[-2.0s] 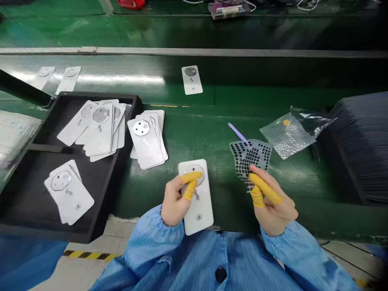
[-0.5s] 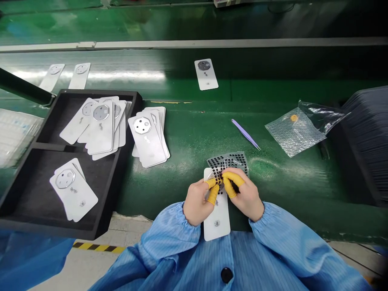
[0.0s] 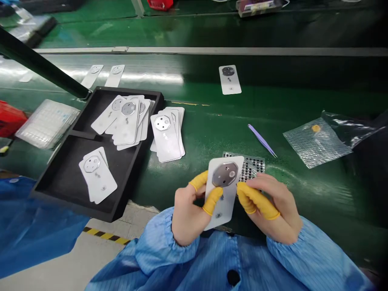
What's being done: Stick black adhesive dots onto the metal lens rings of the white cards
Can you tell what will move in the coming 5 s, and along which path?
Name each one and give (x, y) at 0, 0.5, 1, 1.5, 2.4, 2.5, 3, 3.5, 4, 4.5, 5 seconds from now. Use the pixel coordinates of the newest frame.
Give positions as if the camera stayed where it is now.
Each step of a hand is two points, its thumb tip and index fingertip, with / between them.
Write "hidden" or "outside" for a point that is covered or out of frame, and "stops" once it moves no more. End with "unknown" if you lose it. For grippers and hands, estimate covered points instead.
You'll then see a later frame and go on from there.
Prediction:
clear sheet of black adhesive dots: (249, 167) (249, 167) (249, 167) (249, 167) (249, 167) (249, 167) (249, 167) (249, 167) (249, 167) (249, 167) (238, 175)
white card with metal lens ring: (222, 192) (238, 195) (235, 202) (242, 211) (237, 203) (236, 205) (234, 208) (178, 147) (172, 136) (168, 136) (168, 136)
white card with metal lens ring: (230, 80) (230, 80) (230, 80) (230, 80) (230, 80) (230, 80) (230, 80) (230, 80) (270, 76) (257, 68) (169, 154)
left hand: (220, 191)/(217, 171) (234, 203)/(237, 189) (233, 206)/(238, 191) (243, 206)/(244, 186) (238, 189)/(242, 194) (237, 188)/(243, 188) (236, 188)/(241, 189) (180, 130)/(177, 136) (167, 135)/(153, 118) (196, 151)/(186, 134) (182, 157)/(182, 146)
right hand: (248, 195)/(246, 181) (254, 215)/(239, 204) (240, 214)/(232, 190) (250, 211)/(245, 184) (248, 198)/(265, 174) (247, 197)/(264, 174) (244, 199)/(258, 177) (250, 184)/(250, 162) (255, 87)/(281, 77) (255, 68)/(258, 70) (236, 191)/(229, 177)

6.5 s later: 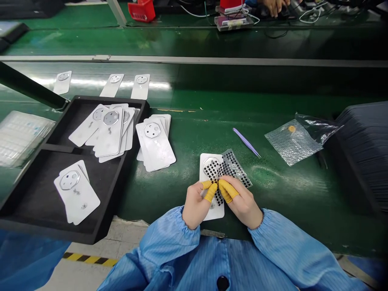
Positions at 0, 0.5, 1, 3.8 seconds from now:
white card with metal lens ring: (212, 187) (186, 187) (202, 204) (199, 199)
left hand: (217, 186)/(220, 186) (198, 190)/(186, 167) (221, 214)/(214, 184) (192, 189)/(183, 184)
right hand: (224, 192)/(219, 180) (227, 185)/(223, 180) (235, 203)/(223, 191) (226, 213)/(228, 181)

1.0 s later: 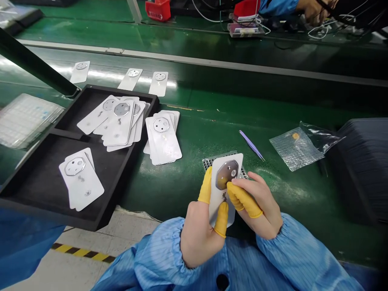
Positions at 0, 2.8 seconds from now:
white card with metal lens ring: (224, 189) (211, 193)
left hand: (227, 210)/(222, 180) (199, 184)/(189, 179)
right hand: (242, 199)/(234, 185) (230, 210)/(234, 179)

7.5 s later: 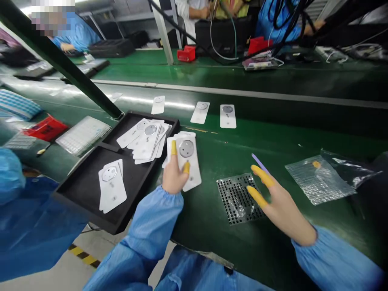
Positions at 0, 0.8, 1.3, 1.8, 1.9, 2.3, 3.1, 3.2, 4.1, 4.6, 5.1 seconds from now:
clear sheet of black adhesive dots: (241, 198) (241, 198) (240, 194) (235, 199) (237, 201) (240, 201) (247, 193) (247, 193) (247, 193) (247, 193) (240, 196)
white card with metal lens ring: (212, 192) (180, 155) stops
white card with metal lens ring: (228, 116) (230, 107) (182, 174) (222, 219) (224, 223) (226, 221) (222, 211) (222, 212) (225, 214) (224, 215) (201, 215)
right hand: (250, 187)/(252, 166) (229, 109)/(233, 106) (231, 220)/(230, 196) (235, 232)/(231, 213) (241, 223)/(236, 212) (242, 222)/(231, 213) (238, 225)/(228, 210) (242, 231)/(228, 213) (239, 237)/(230, 214) (236, 227)/(236, 205) (249, 221)/(246, 208)

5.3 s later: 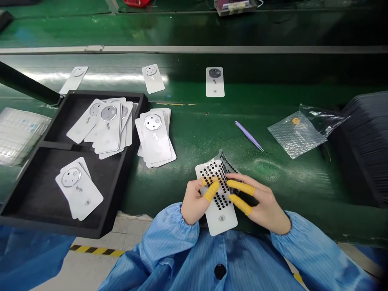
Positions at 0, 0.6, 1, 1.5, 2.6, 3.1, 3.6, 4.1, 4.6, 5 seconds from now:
clear sheet of black adhesive dots: (219, 178) (225, 173) (220, 168) (220, 168) (220, 168) (220, 168) (220, 168) (218, 168) (217, 176) (222, 177)
white card with metal lens ring: (216, 198) (218, 199) (187, 187) (215, 198) (158, 142) stops
white card with metal lens ring: (215, 82) (215, 82) (215, 82) (215, 82) (239, 77) (223, 93) (196, 121) (162, 167) (204, 184) (210, 184)
left hand: (224, 185)/(225, 187) (223, 183)/(219, 196) (193, 185)/(176, 159) (220, 205)/(217, 190) (145, 123)/(128, 102) unknown
right hand: (234, 194)/(228, 184) (226, 187)/(220, 181) (228, 179)/(224, 175) (231, 204)/(211, 196) (225, 93)/(240, 79) unknown

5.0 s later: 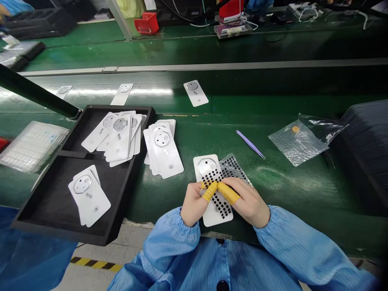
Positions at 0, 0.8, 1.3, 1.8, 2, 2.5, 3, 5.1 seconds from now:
clear sheet of black adhesive dots: (226, 184) (220, 183) (217, 178) (217, 178) (217, 178) (224, 181) (225, 193) (211, 175)
white card with metal lens ring: (213, 190) (191, 183) (213, 201) (211, 197) (211, 198) (170, 186) (209, 200) (219, 204)
left hand: (220, 184)/(220, 195) (204, 185)/(199, 171) (229, 217)/(220, 180) (231, 213)/(224, 180) (231, 215)/(221, 179) (184, 189)/(178, 176) (222, 190)/(222, 192) (237, 227)/(230, 191)
right hand: (228, 193)/(218, 190) (225, 180)/(222, 178) (234, 198)/(228, 189) (232, 212)/(224, 191) (230, 211)/(223, 187) (228, 199)/(221, 185) (234, 198)/(227, 190) (235, 217)/(225, 196)

